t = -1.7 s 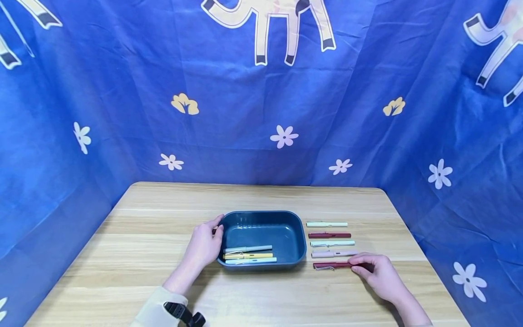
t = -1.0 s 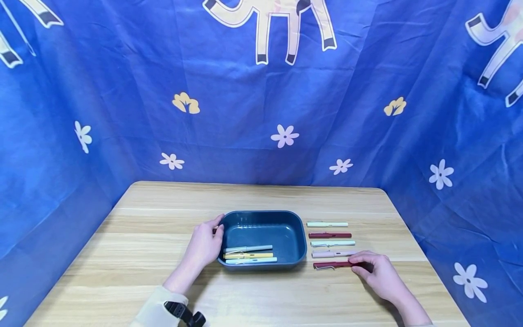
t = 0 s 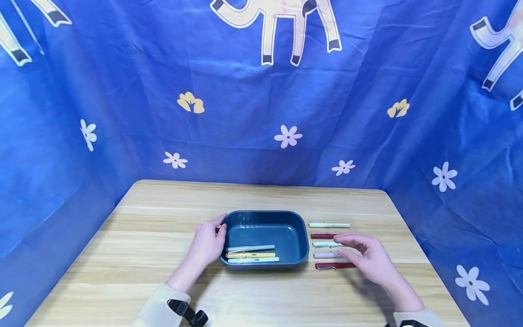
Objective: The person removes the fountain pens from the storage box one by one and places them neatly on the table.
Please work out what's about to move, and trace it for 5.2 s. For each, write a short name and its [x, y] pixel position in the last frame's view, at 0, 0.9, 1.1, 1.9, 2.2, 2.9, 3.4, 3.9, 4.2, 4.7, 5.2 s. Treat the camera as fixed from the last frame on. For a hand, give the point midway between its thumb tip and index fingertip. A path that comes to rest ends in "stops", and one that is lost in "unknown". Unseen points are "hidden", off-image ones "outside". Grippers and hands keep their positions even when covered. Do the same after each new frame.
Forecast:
grey-blue fountain pen: [251, 248] [251, 248] [251, 248] [251, 248] [251, 248] [251, 248] [250, 247] [250, 242] [252, 240] [260, 228] [267, 223]
right hand: [324, 248] [286, 229] [278, 227] [250, 231] [245, 238] [245, 245] [245, 248] [246, 240] [247, 236] [255, 227] [265, 222]

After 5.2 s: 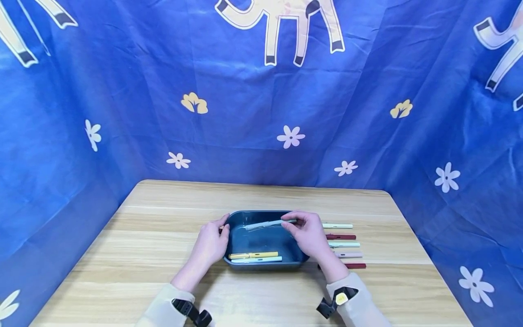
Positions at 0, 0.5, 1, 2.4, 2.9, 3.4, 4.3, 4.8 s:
grey-blue fountain pen: [270, 223] [283, 224] [302, 228] [350, 256] [354, 271] [350, 278] stops
right hand: [268, 223] [282, 224] [301, 229] [348, 258] [350, 273] [346, 280] stops

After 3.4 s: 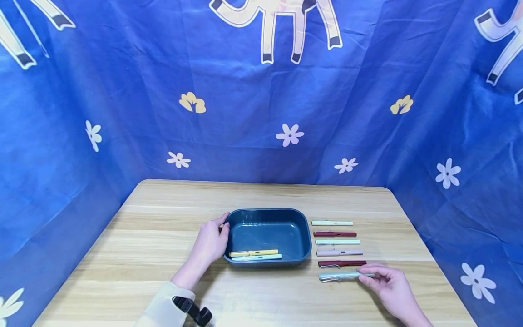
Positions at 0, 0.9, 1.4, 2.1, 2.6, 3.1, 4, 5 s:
right hand: [346, 277] [345, 278] [344, 278] [338, 259] [313, 242] [283, 233] [254, 234] [251, 250]

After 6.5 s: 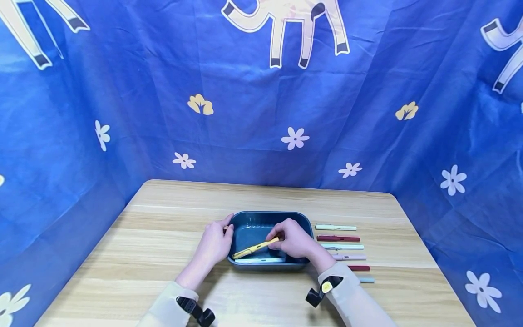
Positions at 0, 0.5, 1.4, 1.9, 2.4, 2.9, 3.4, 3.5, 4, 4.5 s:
yellow fountain pen: [257, 247] [258, 245] [266, 240] [280, 238] [299, 240] [320, 247] [339, 259] [342, 260] [354, 274] [355, 287]
right hand: [254, 246] [254, 243] [263, 238] [281, 238] [300, 242] [324, 249] [343, 263] [346, 265] [356, 278] [358, 290]

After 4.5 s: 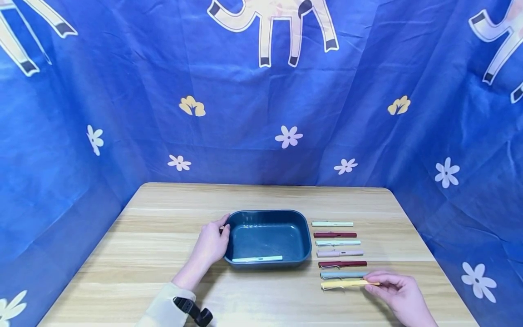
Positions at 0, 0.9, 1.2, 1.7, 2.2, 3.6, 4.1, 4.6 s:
yellow fountain pen: [350, 283] [348, 286] [346, 285] [335, 285] stops
right hand: [355, 286] [350, 290] [349, 290] [350, 287] [342, 266] [282, 231] [268, 235] [258, 247]

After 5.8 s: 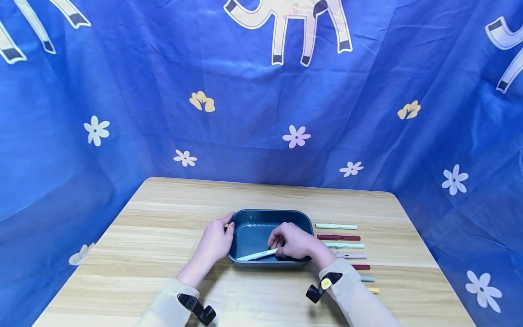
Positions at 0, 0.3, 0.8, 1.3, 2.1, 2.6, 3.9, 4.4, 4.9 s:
pale mint fountain pen: [260, 254] [260, 249] [263, 245] [265, 239] [287, 238] [317, 242] [357, 285] [358, 300] [357, 302]
right hand: [260, 251] [259, 246] [258, 242] [262, 238] [290, 239] [321, 247] [362, 290] [362, 302] [359, 306]

